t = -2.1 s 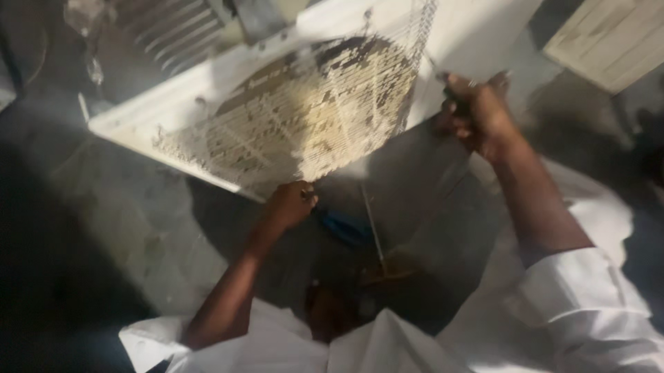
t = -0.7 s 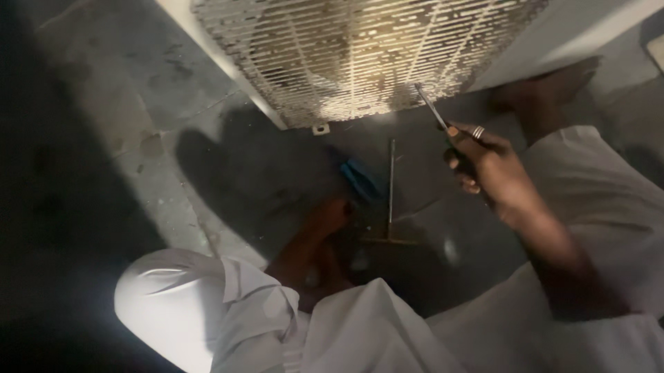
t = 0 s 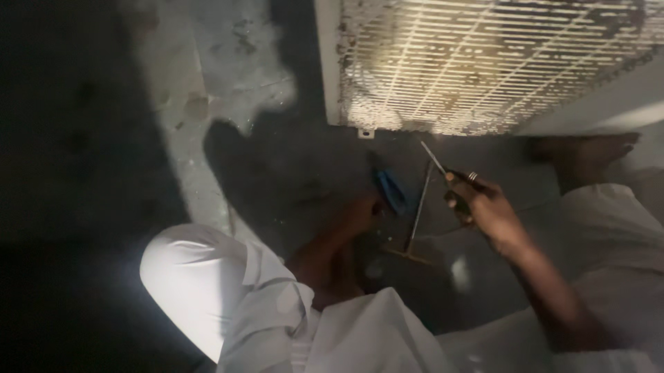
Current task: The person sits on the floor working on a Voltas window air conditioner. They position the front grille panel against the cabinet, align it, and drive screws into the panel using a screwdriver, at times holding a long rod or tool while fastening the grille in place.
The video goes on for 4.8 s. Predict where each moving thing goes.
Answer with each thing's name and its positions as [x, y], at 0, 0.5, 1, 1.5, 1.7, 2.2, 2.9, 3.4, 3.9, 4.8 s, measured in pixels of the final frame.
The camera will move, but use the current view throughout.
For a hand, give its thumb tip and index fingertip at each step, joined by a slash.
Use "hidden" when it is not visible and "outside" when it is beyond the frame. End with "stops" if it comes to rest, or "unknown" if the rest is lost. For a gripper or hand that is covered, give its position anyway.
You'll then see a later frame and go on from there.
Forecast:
screwdriver with dark green handle: [449, 177] [405, 197] [390, 189] [346, 160] [342, 149] [340, 142] [347, 147] [343, 148] [341, 144] [337, 145]
left hand: [384, 213]/[381, 206] [373, 152]/[379, 148] [361, 151]/[369, 150] [334, 109]/[337, 111] [336, 104]/[339, 106] [332, 97]/[333, 94] [335, 103]/[333, 97] [340, 100]/[336, 97] [339, 101]/[335, 94] [322, 150]/[312, 126]
right hand: [452, 181]/[444, 188] [408, 202]/[404, 188] [390, 203]/[397, 201] [345, 164]/[345, 152] [340, 150]/[341, 142] [336, 143]/[339, 135] [336, 151]/[332, 152] [342, 144]/[340, 148] [344, 142]/[335, 150] [336, 142]/[326, 152]

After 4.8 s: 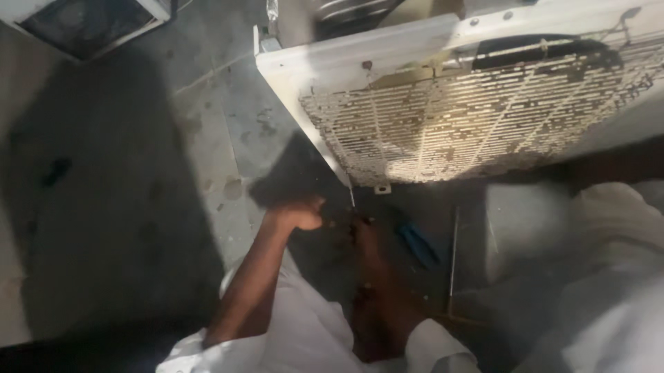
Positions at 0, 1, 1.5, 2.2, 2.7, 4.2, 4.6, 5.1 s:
left hand: [335, 221]/[325, 198] [336, 197]/[336, 183] [338, 199]/[337, 183] [341, 195]/[338, 183] [343, 194]/[335, 182] [338, 165]/[335, 163] [340, 161]/[335, 162] [339, 160]/[331, 161]

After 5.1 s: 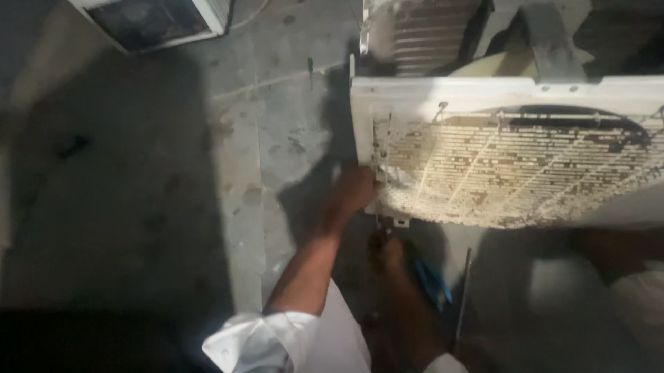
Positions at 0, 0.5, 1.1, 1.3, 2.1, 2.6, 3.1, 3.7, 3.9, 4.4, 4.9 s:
screwdriver with dark green handle: [379, 230] [382, 233] [377, 224] hidden hidden hidden [481, 299] [558, 333] [562, 330] [560, 326] [558, 324]
left hand: [381, 184]/[372, 184] [379, 185]/[372, 183] [382, 184]/[370, 182] [385, 175]/[374, 163] [384, 178]/[377, 170] [382, 177]/[366, 179] [382, 175]/[369, 171] [425, 291]/[410, 275] [421, 306]/[407, 291] [412, 302]/[403, 290] [510, 255]/[518, 258]
right hand: [372, 233]/[371, 238] [379, 229]/[378, 238] [375, 212]/[371, 217] [374, 197]/[371, 202] [384, 212]/[382, 214] [402, 215]/[398, 216] [485, 301]/[478, 291] [556, 345]/[556, 346] [558, 339]/[556, 339] [560, 338]/[559, 338] [560, 341]/[561, 329]

